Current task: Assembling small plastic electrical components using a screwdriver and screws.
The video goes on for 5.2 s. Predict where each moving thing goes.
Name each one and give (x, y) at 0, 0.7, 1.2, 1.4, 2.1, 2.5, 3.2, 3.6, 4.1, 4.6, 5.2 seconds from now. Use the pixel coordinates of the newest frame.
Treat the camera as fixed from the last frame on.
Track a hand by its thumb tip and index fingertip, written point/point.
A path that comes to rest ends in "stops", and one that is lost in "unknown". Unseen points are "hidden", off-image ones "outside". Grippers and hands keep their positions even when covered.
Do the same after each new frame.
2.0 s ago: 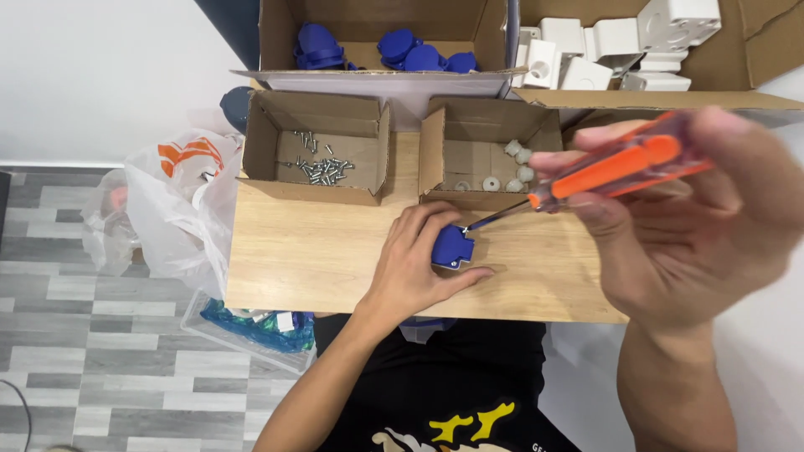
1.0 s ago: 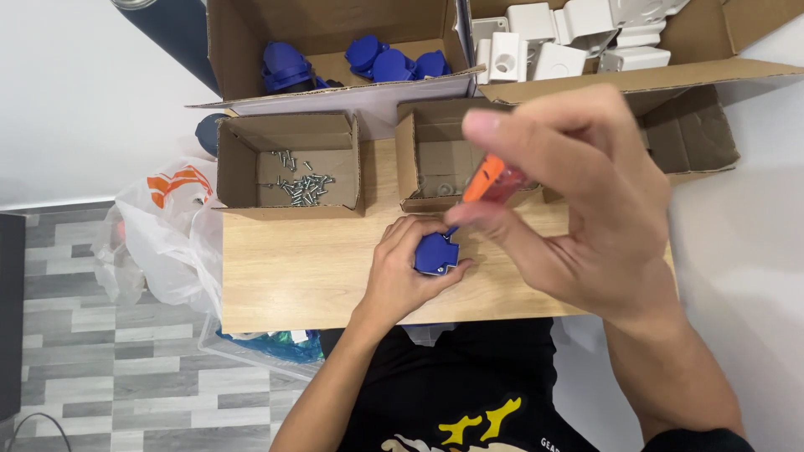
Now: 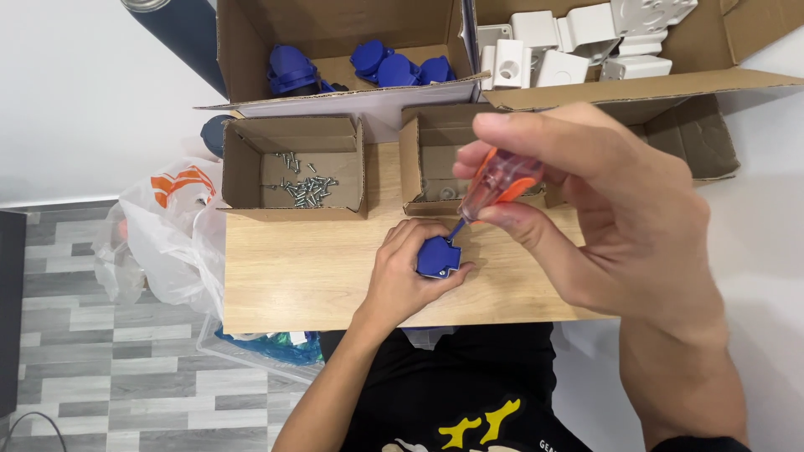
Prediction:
orange-handled screwdriver: (495, 186) (492, 187) (486, 182) (502, 177) (488, 183) (474, 175) (478, 177) (482, 184) (480, 193) (476, 196) (472, 190)
right hand: (479, 204)/(494, 127) (477, 211)/(489, 134) (486, 196)/(479, 125) (463, 207)/(498, 122) (442, 212)/(480, 134) (467, 201)/(467, 119) (470, 211)/(480, 122) (440, 215)/(462, 133) (429, 206)/(461, 143) (436, 228)/(451, 150) (442, 222)/(460, 144)

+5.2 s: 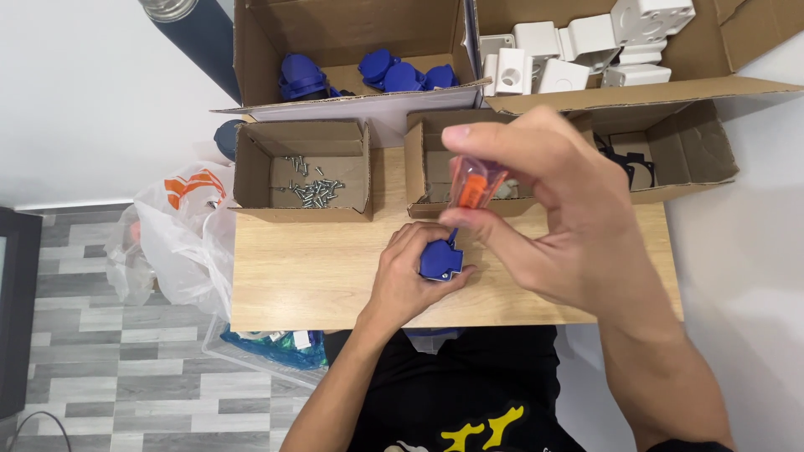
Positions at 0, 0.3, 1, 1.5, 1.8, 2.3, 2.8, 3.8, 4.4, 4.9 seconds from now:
orange-handled screwdriver: (472, 187) (466, 180) (462, 190) (461, 199) (476, 203) (508, 221) (481, 164) (562, 248) (547, 314) (534, 321)
small silver screw: hidden hidden hidden hidden hidden hidden hidden (403, 227) (391, 310) (379, 311)
left hand: (475, 271)/(448, 239) (476, 270)/(448, 240) (476, 272)/(448, 240) (477, 273)/(445, 244) (477, 275)/(452, 244) (471, 262)/(445, 240) (459, 253)/(435, 234) (385, 292)/(363, 256) (385, 314)/(387, 301) (379, 313)/(374, 304)
right hand: (444, 218)/(460, 143) (459, 204)/(448, 122) (459, 212)/(443, 136) (438, 230)/(444, 145) (463, 229)/(472, 157) (495, 246)/(534, 173) (484, 209)/(496, 187) (601, 253)/(624, 232) (579, 323)/(636, 307) (568, 338)/(622, 321)

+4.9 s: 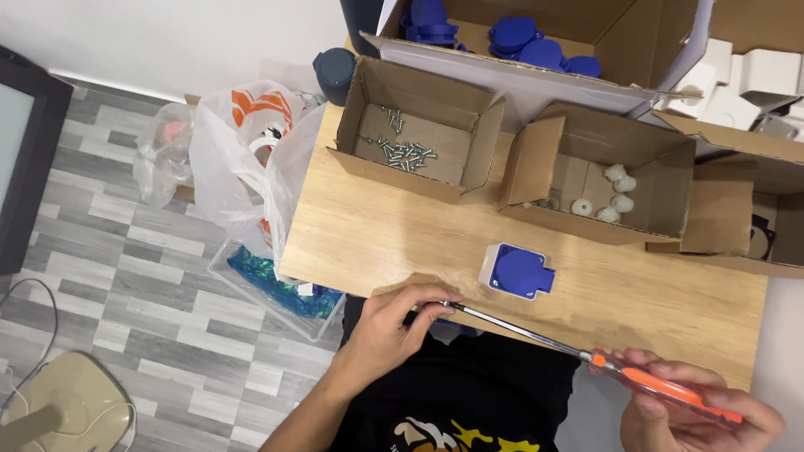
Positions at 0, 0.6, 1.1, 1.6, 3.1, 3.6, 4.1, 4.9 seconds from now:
orange-handled screwdriver: (605, 363) (602, 365) (624, 387) (765, 418) (771, 341) outside outside outside
white socket box with blue cover: (518, 271) (518, 271) (518, 271) (518, 271) (529, 295) stops
small silver screw: (446, 304) (443, 304) (466, 327) (560, 325) (657, 308) hidden hidden hidden
left hand: (452, 308)/(452, 298) (445, 305)/(451, 296) (437, 318)/(467, 317) (542, 319)/(516, 263) (527, 316)/(565, 279) stops
right hand: (643, 393)/(715, 396) (646, 392)/(708, 400) (677, 426)/(692, 424) outside (704, 350)/outside (773, 326)/outside (776, 325)/outside (762, 329)/outside

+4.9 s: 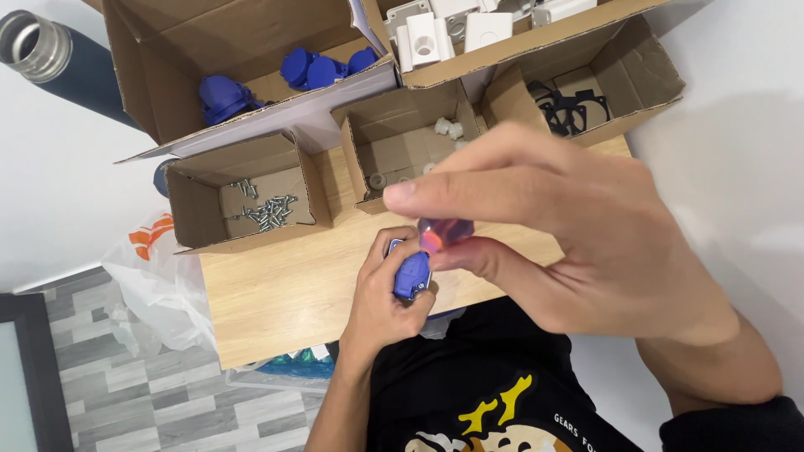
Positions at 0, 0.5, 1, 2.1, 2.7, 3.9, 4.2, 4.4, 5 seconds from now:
orange-handled screwdriver: (440, 234) (443, 225) (438, 232) (437, 208) (435, 235) (447, 253) (418, 291) stops
right hand: (429, 240)/(408, 196) (449, 229)/(412, 184) (446, 235)/(398, 183) (403, 222)/(403, 159) (397, 256)/(406, 196) (386, 252)/(395, 204) (435, 281)/(356, 225) (385, 283)/(358, 239) (396, 274)/(350, 241)

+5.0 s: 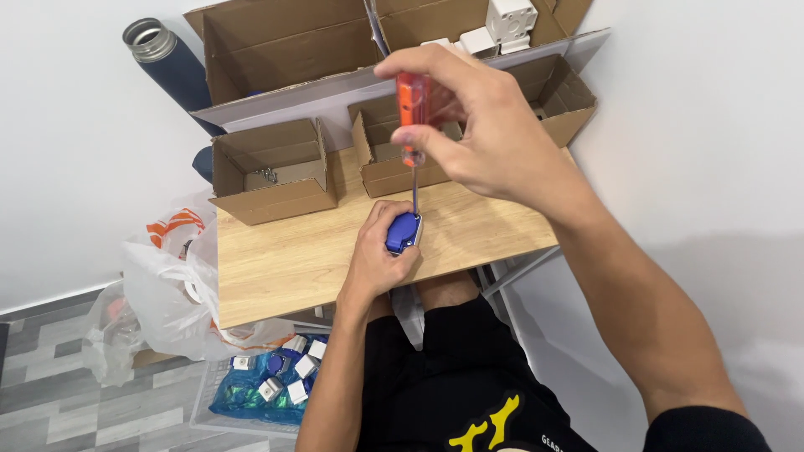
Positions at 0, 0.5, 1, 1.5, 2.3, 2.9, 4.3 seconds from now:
orange-handled screwdriver: (413, 132) (407, 136) (407, 139) (401, 129) (411, 129) (413, 136) (503, 143)
left hand: (410, 248)/(415, 212) (411, 246)/(416, 212) (409, 250)/(416, 213) (406, 250)/(413, 211) (405, 250)/(412, 211) (409, 260)/(411, 209) (428, 283)/(385, 211)
right hand: (400, 129)/(378, 76) (409, 137)/(361, 78) (408, 123)/(362, 58) (382, 116)/(364, 60) (419, 128)/(383, 64) (404, 139)/(381, 68) (521, 122)/(556, 88)

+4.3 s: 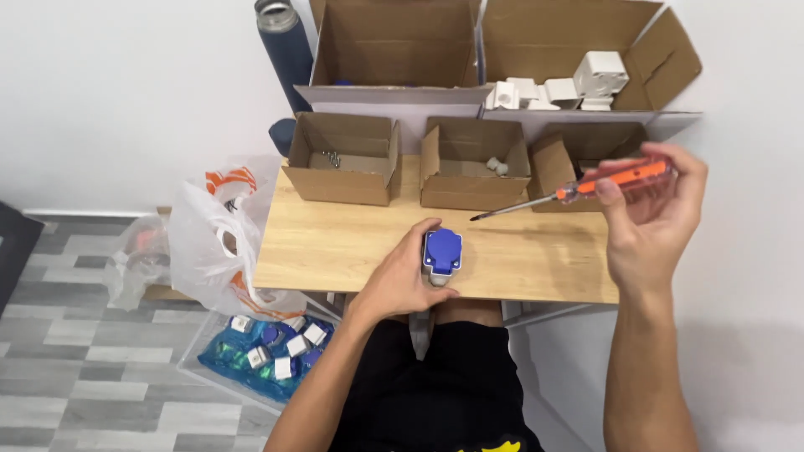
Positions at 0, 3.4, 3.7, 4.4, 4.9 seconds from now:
orange-handled screwdriver: (578, 190) hidden (503, 226) (488, 229) (468, 217)
left hand: (458, 299)/(437, 220) (232, 343)/(241, 340) (201, 293)/(198, 289) (409, 65)/(386, 35) (380, 106)/(372, 76)

